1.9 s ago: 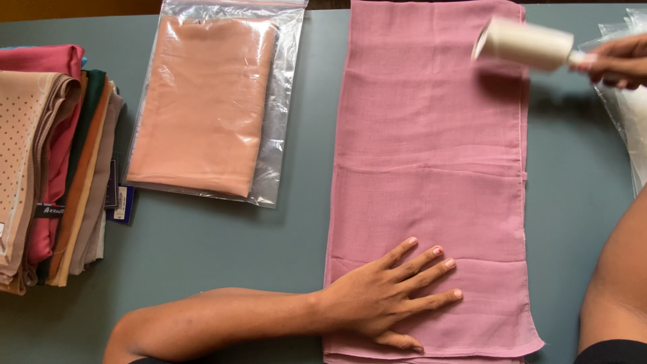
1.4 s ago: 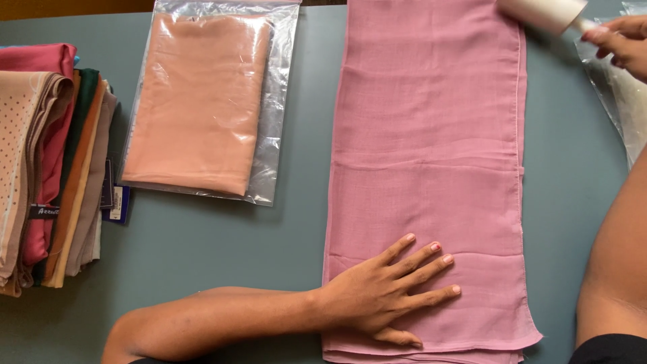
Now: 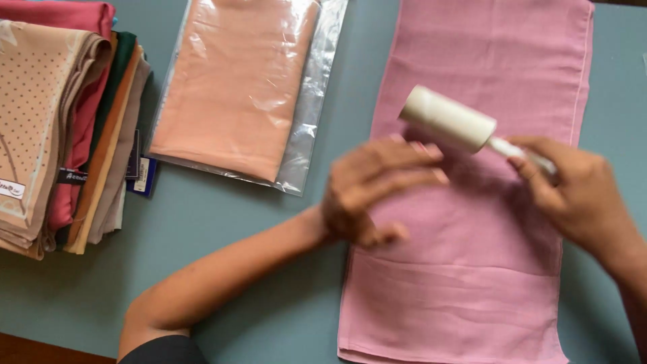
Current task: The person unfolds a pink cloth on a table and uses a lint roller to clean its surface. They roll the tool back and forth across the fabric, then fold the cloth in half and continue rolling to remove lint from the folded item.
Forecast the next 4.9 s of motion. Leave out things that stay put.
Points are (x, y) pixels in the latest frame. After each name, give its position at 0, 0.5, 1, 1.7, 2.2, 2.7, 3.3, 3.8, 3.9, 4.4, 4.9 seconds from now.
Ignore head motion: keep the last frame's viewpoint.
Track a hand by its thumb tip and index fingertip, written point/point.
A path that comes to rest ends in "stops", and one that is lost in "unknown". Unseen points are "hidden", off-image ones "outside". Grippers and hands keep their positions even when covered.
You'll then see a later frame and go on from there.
white lint roller: (465, 127) (379, 328) (429, 359) (530, 301) (530, 314) (537, 316) (553, 359) (544, 359) outside (513, 337) outside
left hand: (404, 240)/(437, 181) (388, 132)/(404, 130) (407, 157)/(409, 150) (407, 159)/(411, 150) (409, 159)/(413, 148) (408, 159)/(414, 147) (408, 159)/(412, 150) (415, 173)/(415, 152) stops
right hand: (517, 164)/(508, 143) (434, 336)/(416, 329) (487, 353)/(454, 334) (585, 275)/(613, 309) (614, 265)/(626, 312) (612, 269)/(633, 309) (604, 273)/(633, 322) (596, 276)/(637, 320) (596, 279)/(635, 323) (578, 281)/(607, 320) (567, 292)/(606, 328)

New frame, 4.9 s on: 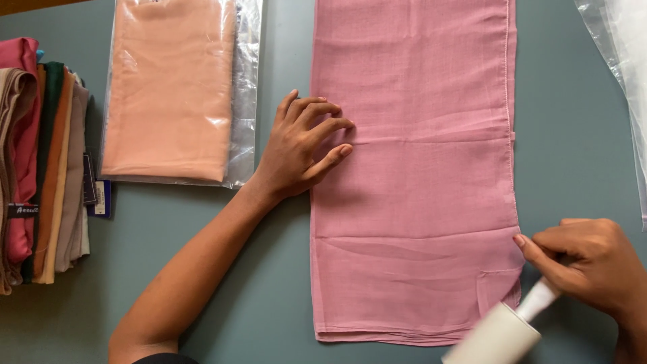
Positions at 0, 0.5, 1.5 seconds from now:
white lint roller: (505, 332) (483, 331) (376, 273)
right hand: (522, 237)/(562, 265) (502, 250)/(542, 270) (429, 286)/(432, 277)

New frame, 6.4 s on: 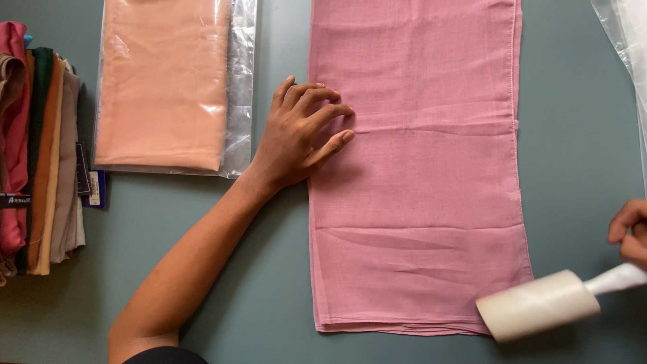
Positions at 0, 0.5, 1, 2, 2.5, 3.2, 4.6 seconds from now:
white lint roller: (556, 299) (572, 307) (595, 319) outside hidden hidden outside
left hand: (351, 131)/(347, 115) (351, 132)/(347, 116) (366, 152)/(355, 126) (416, 299)/(454, 248) (417, 303)/(453, 251) (419, 300)/(454, 249) (416, 309)/(453, 258)

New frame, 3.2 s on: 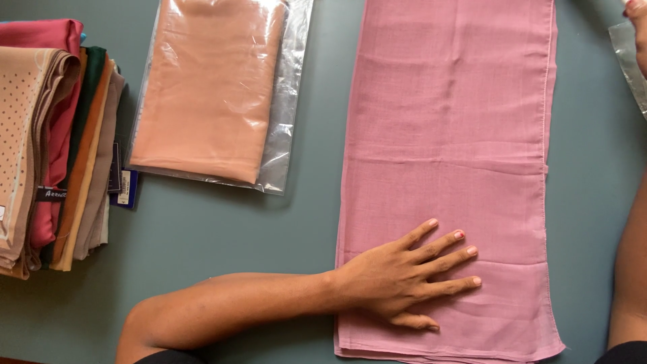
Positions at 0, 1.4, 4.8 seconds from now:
white lint roller: hidden (463, 37) outside
left hand: (438, 331)/(478, 283) (434, 339)/(475, 292) outside/(497, 298)
right hand: (598, 17)/(589, 30) (517, 44)/(523, 23) (596, 24)/(589, 33)

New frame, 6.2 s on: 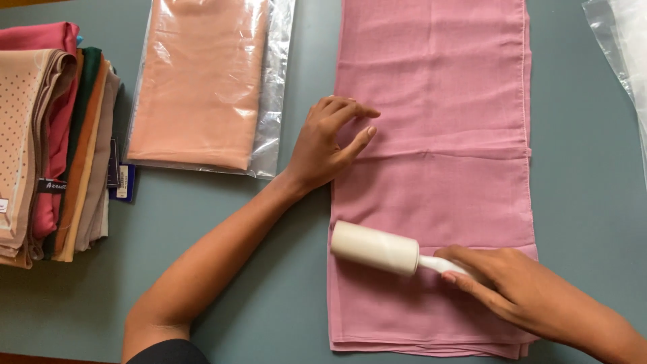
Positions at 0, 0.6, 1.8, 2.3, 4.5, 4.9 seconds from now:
white lint roller: (392, 253) (477, 333) (557, 280) (534, 192) outside outside
left hand: (373, 130)/(375, 119) (379, 138)/(380, 126) (379, 139)/(380, 127) (391, 167)/(394, 110) stops
right hand: (446, 278)/(428, 267) (510, 295)/(540, 310) (602, 248)/(604, 259) (580, 232)/(581, 228) (569, 30)/(579, 25) (540, 7)/(555, 9)

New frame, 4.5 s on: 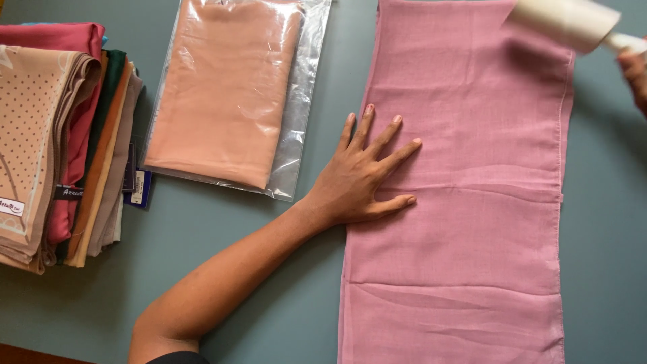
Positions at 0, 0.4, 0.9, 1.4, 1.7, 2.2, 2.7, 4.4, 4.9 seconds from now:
white lint roller: (580, 24) (540, 22) (450, 23) outside (433, 44) (384, 267) outside (542, 207) hidden
left hand: (413, 203)/(419, 142) (413, 202)/(419, 142) (412, 202)/(416, 143) (412, 204)/(415, 143) (390, 172)/(387, 120) (293, 133)/(328, 103) (395, 170)/(398, 151) (465, 94)/(440, 29) (465, 81)/(446, 14)
right hand: (609, 64)/(621, 59) (584, 40)/(599, 43) (488, 31)/(531, 21) outside/(519, 8) (478, 61)/(498, 61) (438, 286)/(448, 290) outside (615, 251)/(608, 244) unknown

